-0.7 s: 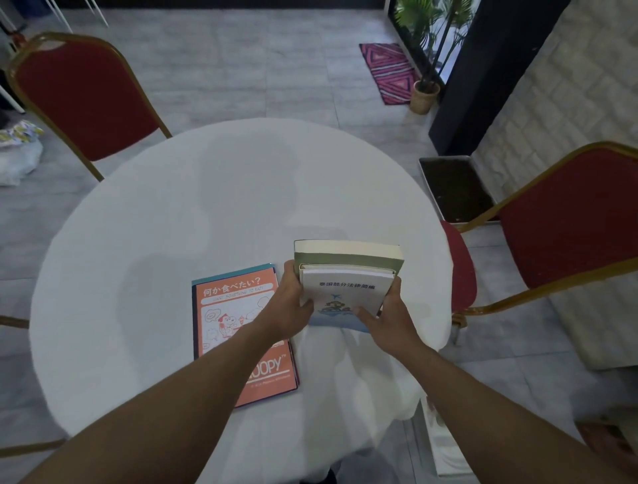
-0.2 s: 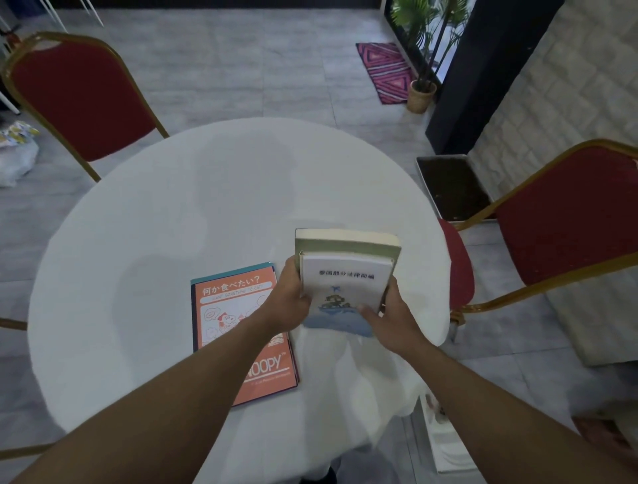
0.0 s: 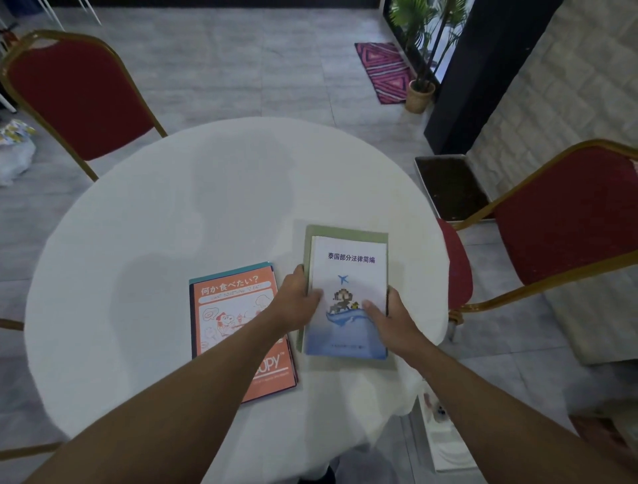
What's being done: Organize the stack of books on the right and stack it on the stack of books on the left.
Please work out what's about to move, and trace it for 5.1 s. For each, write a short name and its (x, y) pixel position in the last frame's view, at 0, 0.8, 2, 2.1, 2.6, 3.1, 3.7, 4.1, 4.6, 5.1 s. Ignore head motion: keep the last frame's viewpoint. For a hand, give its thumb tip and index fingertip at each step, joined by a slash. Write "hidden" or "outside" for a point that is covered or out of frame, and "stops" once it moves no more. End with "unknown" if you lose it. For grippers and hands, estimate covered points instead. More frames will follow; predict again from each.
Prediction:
book stack with blue-white cover on green book: (345, 295) (350, 336) (348, 336) (348, 336) (348, 336) (348, 336) (348, 336) (348, 336) (348, 336) (343, 325)
notebook stack with orange Snoopy cover: (237, 327) (237, 327) (240, 333) (239, 328) (248, 262) (261, 230) (259, 228) stops
left hand: (319, 288)/(316, 274) (322, 329)/(310, 320) (212, 339)/(197, 334) (209, 331)/(198, 324) (218, 259)/(217, 255) (231, 231)/(230, 224) (246, 235)/(241, 223) (301, 283)/(289, 278) (321, 303)/(303, 301) (315, 293)/(304, 292)
right hand: (365, 301)/(372, 288) (365, 334)/(384, 332) (257, 336)/(283, 319) (256, 332)/(283, 313) (270, 261)/(284, 249) (281, 228)/(293, 220) (292, 232)/(310, 217) (344, 272)/(364, 256) (357, 315)/(381, 302) (352, 305)/(368, 289)

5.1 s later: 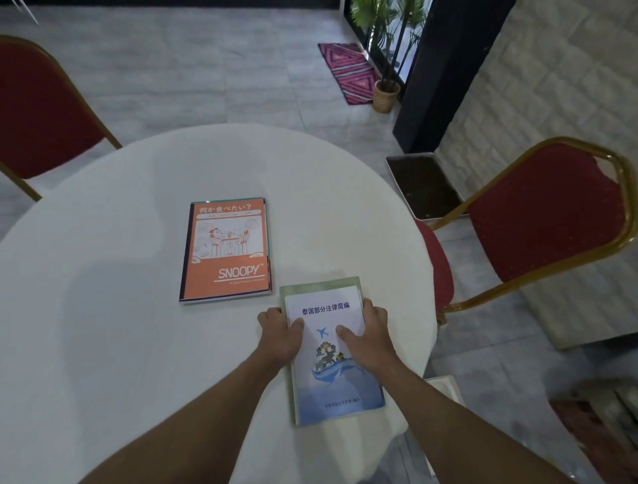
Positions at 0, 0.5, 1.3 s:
book stack with blue-white cover on green book: (331, 350) (272, 292) (225, 241)
left hand: (299, 318)/(286, 316) (244, 262)/(241, 258) (207, 223)/(198, 214)
right hand: (339, 327)/(354, 306) (291, 273)/(298, 252) (237, 223)/(254, 222)

